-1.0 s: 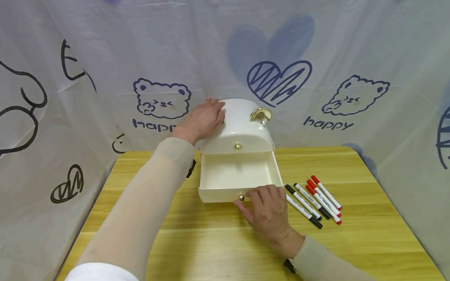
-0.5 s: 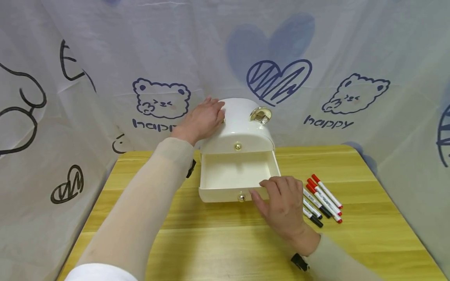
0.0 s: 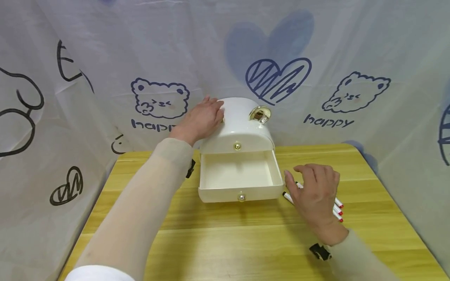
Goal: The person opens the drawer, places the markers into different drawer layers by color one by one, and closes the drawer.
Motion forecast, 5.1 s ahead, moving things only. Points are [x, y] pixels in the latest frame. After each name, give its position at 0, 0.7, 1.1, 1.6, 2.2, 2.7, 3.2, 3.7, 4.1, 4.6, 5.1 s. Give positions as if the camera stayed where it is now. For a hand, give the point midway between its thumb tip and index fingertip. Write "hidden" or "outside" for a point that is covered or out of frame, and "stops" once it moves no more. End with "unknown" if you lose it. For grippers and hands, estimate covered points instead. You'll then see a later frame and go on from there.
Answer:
white marker with red cap: [335, 201] [335, 201] [335, 201] [335, 201] [332, 186] [335, 185] [335, 185] [338, 181] [340, 168] hidden [303, 156]
right hand: [287, 168] [313, 171] [319, 176] [328, 183] [325, 190] [327, 190] [326, 190] [327, 186] [324, 177] [311, 168] [298, 163]

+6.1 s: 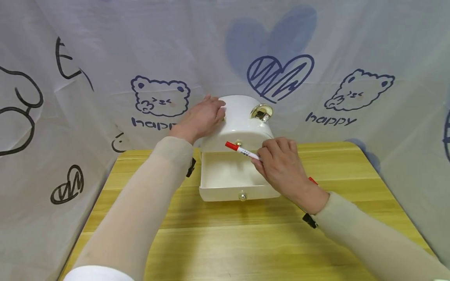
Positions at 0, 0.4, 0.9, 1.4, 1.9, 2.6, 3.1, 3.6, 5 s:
white marker with red cap: [247, 153] [241, 159] [237, 162] [237, 162] [237, 162] [237, 163] [237, 163] hidden [221, 186]
right hand: [255, 156] [249, 160] [244, 162] stops

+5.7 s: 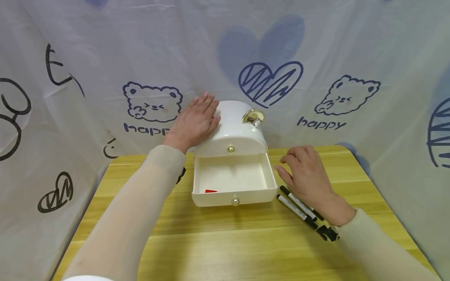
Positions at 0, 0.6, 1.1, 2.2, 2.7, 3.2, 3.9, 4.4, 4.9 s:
white marker with red cap: [302, 189] [302, 189] [302, 189] [302, 189] [319, 197] [319, 192] [326, 189] [325, 189] [318, 182]
right hand: [277, 164] [300, 170] [311, 177] [316, 192] [316, 195] [317, 190] [321, 193] [321, 192] [316, 185]

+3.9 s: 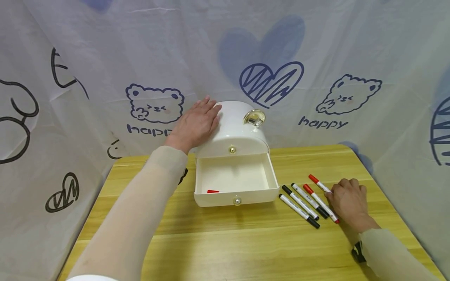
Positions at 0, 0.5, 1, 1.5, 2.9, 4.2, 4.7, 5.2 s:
white marker with red cap: [325, 188] [325, 187] [318, 180] [307, 168] [242, 159] [235, 171] stops
right hand: [323, 193] [323, 192] [318, 184] [309, 173] [248, 161] [242, 172] stops

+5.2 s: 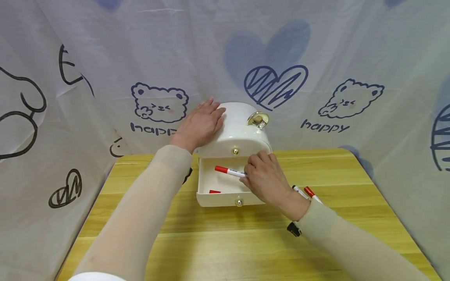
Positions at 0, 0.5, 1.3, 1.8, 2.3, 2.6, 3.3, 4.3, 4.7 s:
white marker with red cap: [236, 173] [237, 185] stops
white marker with red cap: [317, 199] [317, 199] [317, 199] [317, 199] [317, 199] [317, 199] [327, 197] [317, 179] [310, 170]
right hand: [243, 174] [243, 174] [263, 166] [300, 171] [317, 193] [318, 200] [321, 198] [315, 181] [308, 172]

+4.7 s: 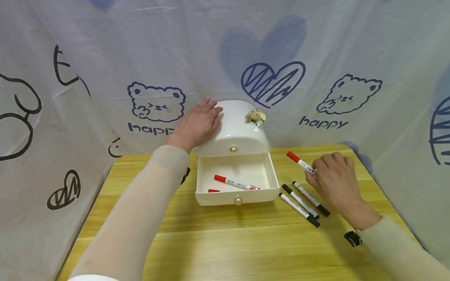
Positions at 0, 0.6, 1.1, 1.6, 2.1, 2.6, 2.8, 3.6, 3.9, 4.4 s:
white marker with red cap: [307, 167] [287, 159] [254, 160] [246, 164] [244, 166] [244, 168] [244, 168] [242, 182] stops
right hand: [307, 168] [286, 159] [258, 160] [250, 165] [249, 168] [248, 169] [248, 169] [246, 165] [245, 168] [241, 189]

